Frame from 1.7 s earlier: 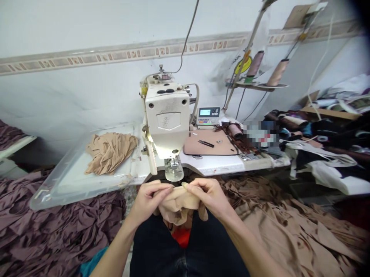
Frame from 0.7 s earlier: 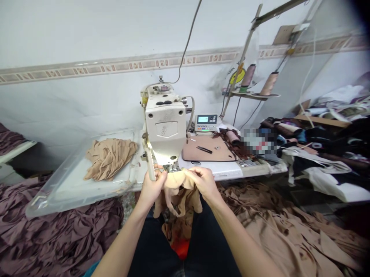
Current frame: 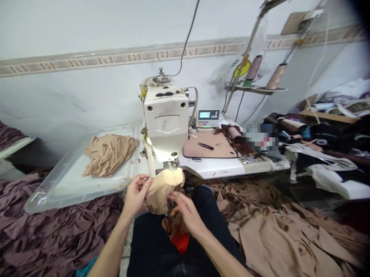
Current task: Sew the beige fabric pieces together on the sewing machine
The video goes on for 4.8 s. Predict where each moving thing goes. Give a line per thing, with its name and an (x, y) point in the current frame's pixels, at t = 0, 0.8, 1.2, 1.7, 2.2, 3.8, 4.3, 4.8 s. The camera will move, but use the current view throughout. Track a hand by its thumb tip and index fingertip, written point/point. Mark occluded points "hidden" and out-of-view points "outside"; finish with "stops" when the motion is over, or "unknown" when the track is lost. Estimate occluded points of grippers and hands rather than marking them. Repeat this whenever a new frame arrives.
beige fabric garment: (164, 190) (185, 237) (183, 237) (178, 228) (177, 223) (190, 203) (200, 203) hidden
beige fabric garment: hidden hidden hidden hidden hidden hidden (102, 164) (120, 165)
left hand: (152, 179)/(150, 180) (185, 231)/(181, 229) (183, 237)/(176, 228) (176, 218)/(174, 218) (168, 203)/(173, 202) (131, 173)/(133, 171) (102, 169)/(101, 169) (142, 184)/(140, 185)
right hand: (178, 194)/(170, 199) (177, 233)/(188, 240) (186, 237)/(192, 240) (179, 213)/(183, 223) (181, 202)/(185, 214) (211, 196)/(215, 212) (221, 206)/(224, 211) (199, 212)/(208, 221)

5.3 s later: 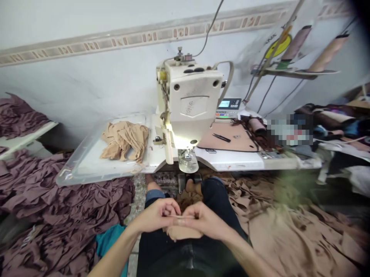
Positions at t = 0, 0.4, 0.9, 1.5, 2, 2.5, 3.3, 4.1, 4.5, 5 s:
beige fabric garment: (183, 229) (193, 216) (190, 200) (190, 194) (189, 186) (192, 175) (181, 181) (193, 219) (193, 203) (194, 188)
left hand: (184, 225)/(179, 218) (189, 205)/(185, 212) (180, 189)/(186, 190) (178, 177)/(181, 183) (183, 165)/(177, 167) (184, 154)/(178, 154) (171, 171)/(172, 171) (191, 204)/(187, 209) (182, 185)/(186, 187) (184, 164)/(176, 166)
right hand: (178, 223)/(189, 230) (195, 203)/(199, 212) (200, 189)/(200, 198) (201, 173)/(201, 182) (203, 165)/(204, 174) (205, 156)/(207, 166) (183, 185)/(180, 181) (199, 203)/(202, 211) (201, 183)/(202, 192) (202, 164)/(202, 172)

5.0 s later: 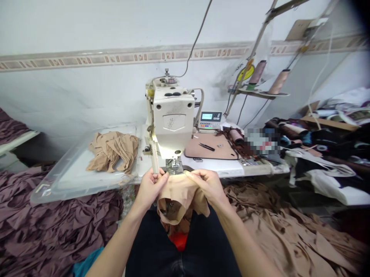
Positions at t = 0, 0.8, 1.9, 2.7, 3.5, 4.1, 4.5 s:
beige fabric garment: hidden hidden (123, 158) (181, 222) (176, 215) (173, 201) (175, 191)
left hand: (170, 174)/(163, 175) (151, 169)/(153, 170) (129, 174)/(129, 176) (174, 229)/(171, 239) (170, 202)/(176, 201) (169, 179)/(167, 184) (170, 169)/(164, 170)
right hand: (187, 172)/(188, 181) (199, 189)/(203, 200) (198, 219)/(202, 227) (180, 233)/(185, 234) (183, 202)/(184, 210) (183, 178)/(185, 184) (185, 171)/(187, 176)

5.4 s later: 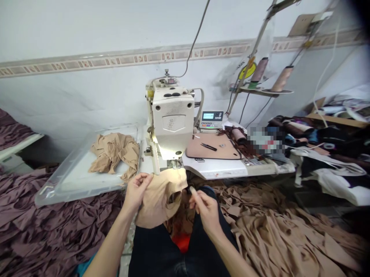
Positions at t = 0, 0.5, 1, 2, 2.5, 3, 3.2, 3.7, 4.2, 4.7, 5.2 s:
beige fabric garment: (162, 197) (179, 209) (188, 243) (183, 203) (184, 192) (186, 189) (193, 203) (205, 208) hidden hidden hidden
beige fabric garment: hidden hidden hidden hidden hidden hidden hidden (121, 160) (170, 260) (177, 230) (178, 228)
left hand: (153, 177)/(151, 181) (166, 201)/(164, 208) (183, 231)/(181, 231) (171, 185)/(173, 192) (171, 169)/(166, 168) (159, 172)/(159, 171) (135, 173)/(135, 174) (122, 164)/(121, 168) (188, 232)/(182, 234) (172, 216)/(171, 221) (179, 215)/(175, 222)
right hand: (192, 191)/(189, 203) (176, 207)/(184, 221) (186, 232)/(195, 240) (187, 183)/(190, 190) (190, 168)/(192, 176) (201, 180)/(207, 192) (213, 197)/(213, 209) (225, 206)/(225, 211) (206, 210)/(204, 214) (178, 215)/(180, 216) (184, 222)/(185, 222)

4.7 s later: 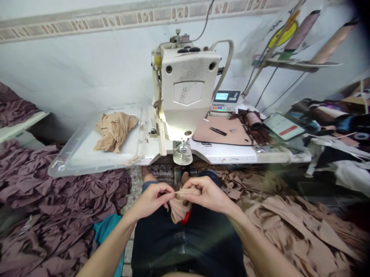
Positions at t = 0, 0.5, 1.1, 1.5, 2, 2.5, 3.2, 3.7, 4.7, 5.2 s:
beige fabric garment: (180, 207) (180, 205) (183, 207) (182, 195) (182, 184) (185, 173) (179, 171) (174, 176) (202, 232) (183, 210)
left hand: (175, 195)/(174, 199) (182, 194)/(178, 200) (180, 192)/(176, 195) (174, 182)/(179, 183) (175, 162)/(172, 167) (177, 149)/(171, 147) (162, 154)/(160, 155) (167, 162)/(167, 167) (199, 214)/(194, 221) (184, 200)/(181, 198)
right hand: (181, 194)/(183, 195) (187, 201)/(187, 201) (187, 200)/(192, 204) (193, 183)/(194, 193) (194, 163)/(194, 169) (198, 151)/(200, 159) (202, 163)/(200, 164) (175, 177)/(172, 172) (194, 230)/(204, 223) (187, 198)/(191, 209)

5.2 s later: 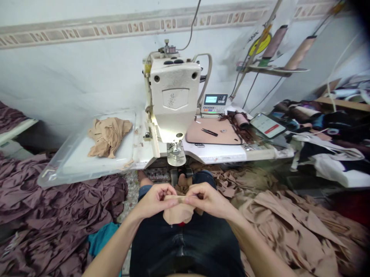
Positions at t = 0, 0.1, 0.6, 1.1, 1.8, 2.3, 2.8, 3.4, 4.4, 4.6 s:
beige fabric garment: (179, 211) (180, 207) (177, 193) (180, 179) (182, 174) (197, 182) hidden hidden hidden hidden
beige fabric garment: hidden hidden hidden hidden hidden (105, 143) (163, 187) (175, 226) (178, 201) (177, 197)
left hand: (180, 201)/(177, 199) (175, 193)/(175, 191) (168, 178)/(173, 181) (170, 157)/(164, 158) (162, 153)/(161, 154) (116, 152)/(114, 152) (161, 182)/(158, 186) (187, 231)/(183, 239) (169, 189)/(170, 184) (167, 183)/(173, 184)
right hand: (182, 198)/(187, 209) (184, 192)/(186, 201) (186, 178)/(184, 183) (186, 156)/(188, 165) (195, 166)/(195, 173) (215, 187)/(213, 192) unknown

